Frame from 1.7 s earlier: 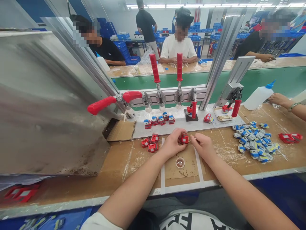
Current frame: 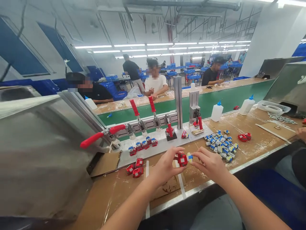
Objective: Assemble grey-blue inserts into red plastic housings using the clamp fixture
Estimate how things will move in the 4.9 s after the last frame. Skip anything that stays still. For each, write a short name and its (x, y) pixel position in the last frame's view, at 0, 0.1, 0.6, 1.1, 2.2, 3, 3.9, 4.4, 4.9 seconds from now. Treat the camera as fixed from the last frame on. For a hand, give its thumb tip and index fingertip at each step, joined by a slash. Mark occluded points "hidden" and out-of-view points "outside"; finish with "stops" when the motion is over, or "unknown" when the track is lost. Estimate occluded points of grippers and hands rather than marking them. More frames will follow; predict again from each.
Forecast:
red plastic housing: (182, 160) (184, 160) (192, 155) (198, 145) (195, 124) stops
grey-blue insert: (190, 157) (190, 158) (197, 154) (199, 143) hidden hidden hidden hidden hidden
red-handled black toggle clamp lever: (200, 123) (200, 123) (200, 123) (200, 123) (208, 111) (204, 120) (203, 122) (206, 120) (207, 117)
left hand: (184, 167)/(184, 151) (186, 167)/(187, 151) (192, 162)/(194, 147) (194, 150)/(198, 138) (197, 129)/(195, 122) (200, 126)/(195, 122) stops
right hand: (193, 162)/(192, 157) (193, 163)/(192, 158) (199, 159)/(198, 154) (198, 151)/(197, 141) (207, 110)/(205, 109) (204, 122)/(202, 115) (203, 126)/(202, 124) (205, 121)/(204, 116) (206, 119)/(203, 116)

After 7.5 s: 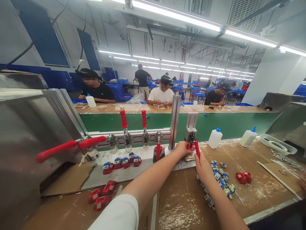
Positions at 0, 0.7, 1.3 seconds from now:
left hand: (192, 153)/(189, 150) (181, 164)/(179, 157) (103, 178)/(102, 172)
right hand: (196, 155)/(196, 158) (199, 148)/(194, 142) (199, 151)/(202, 147)

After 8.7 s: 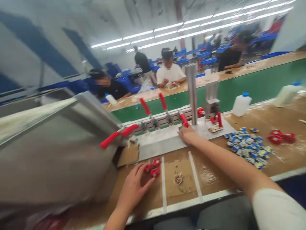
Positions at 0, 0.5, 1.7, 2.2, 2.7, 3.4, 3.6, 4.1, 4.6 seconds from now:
red plastic housing: (155, 172) hidden (175, 150) (175, 154) (178, 156) stops
thin wooden glue stick: (178, 178) (177, 181) (176, 177) (179, 160) (179, 151) (180, 151) (180, 154) (180, 153) (180, 160)
left hand: (151, 180)/(149, 167) (156, 167)/(157, 161) (180, 153)/(179, 145) (181, 156)/(180, 149) (183, 160)/(182, 153) (182, 159)/(181, 153) stops
right hand: (176, 134)/(178, 129) (179, 177)/(187, 171) (174, 178)/(184, 176) (179, 154)/(190, 158) (180, 147)/(189, 153) (182, 146)/(190, 152) (180, 148)/(190, 154) (180, 147)/(190, 153) (180, 154)/(190, 157)

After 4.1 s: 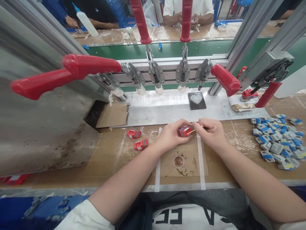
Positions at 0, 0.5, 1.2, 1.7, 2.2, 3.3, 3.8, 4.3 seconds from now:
red plastic housing: (185, 130) (185, 130) (185, 130) (185, 130) (186, 130) (177, 118) (180, 119) (177, 121)
grey-blue insert: hidden hidden hidden hidden hidden hidden (250, 122) (208, 138)
thin wooden glue stick: (191, 132) (192, 142) (192, 135) (192, 131) (190, 130) (178, 159) stops
left hand: (190, 138)/(190, 128) (191, 138)/(191, 126) (192, 137)/(191, 127) (193, 137)/(191, 127) (192, 138)/(192, 127) (185, 120)/(181, 112) (187, 124)/(183, 114) (184, 126)/(181, 116)
right hand: (194, 123)/(206, 134) (193, 134)/(208, 143) (178, 159)/(193, 162) (195, 123)/(208, 134) (192, 122)/(203, 132) (200, 141)/(206, 142) (244, 123)/(250, 125) (211, 142)/(205, 133)

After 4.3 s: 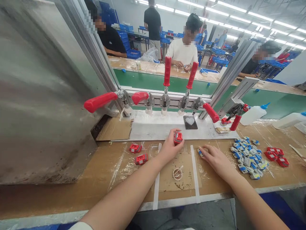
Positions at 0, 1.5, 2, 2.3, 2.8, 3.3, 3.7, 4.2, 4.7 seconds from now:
red plastic housing: (178, 137) (178, 156) (182, 142) (194, 136) (190, 122) (188, 118) (189, 117) stops
grey-blue insert: (201, 153) (182, 152) (185, 137) hidden hidden hidden hidden hidden hidden
red-handled silver toggle clamp lever: (211, 112) (211, 112) (211, 112) (211, 112) (211, 112) (211, 112) (211, 112) (211, 113) (208, 119)
left hand: (184, 142)/(181, 134) (173, 163)/(181, 159) (184, 147)/(185, 150) (197, 144)/(197, 133) (194, 128)/(191, 121) (191, 121)/(190, 116) (193, 120)/(192, 115) stops
right hand: (203, 157)/(198, 150) (187, 154)/(178, 150) (182, 147)/(180, 137) (195, 133)/(194, 142) (196, 122)/(196, 122) (189, 130)/(191, 116) (191, 130)/(192, 115) (222, 99)/(208, 99) (209, 115)/(205, 104)

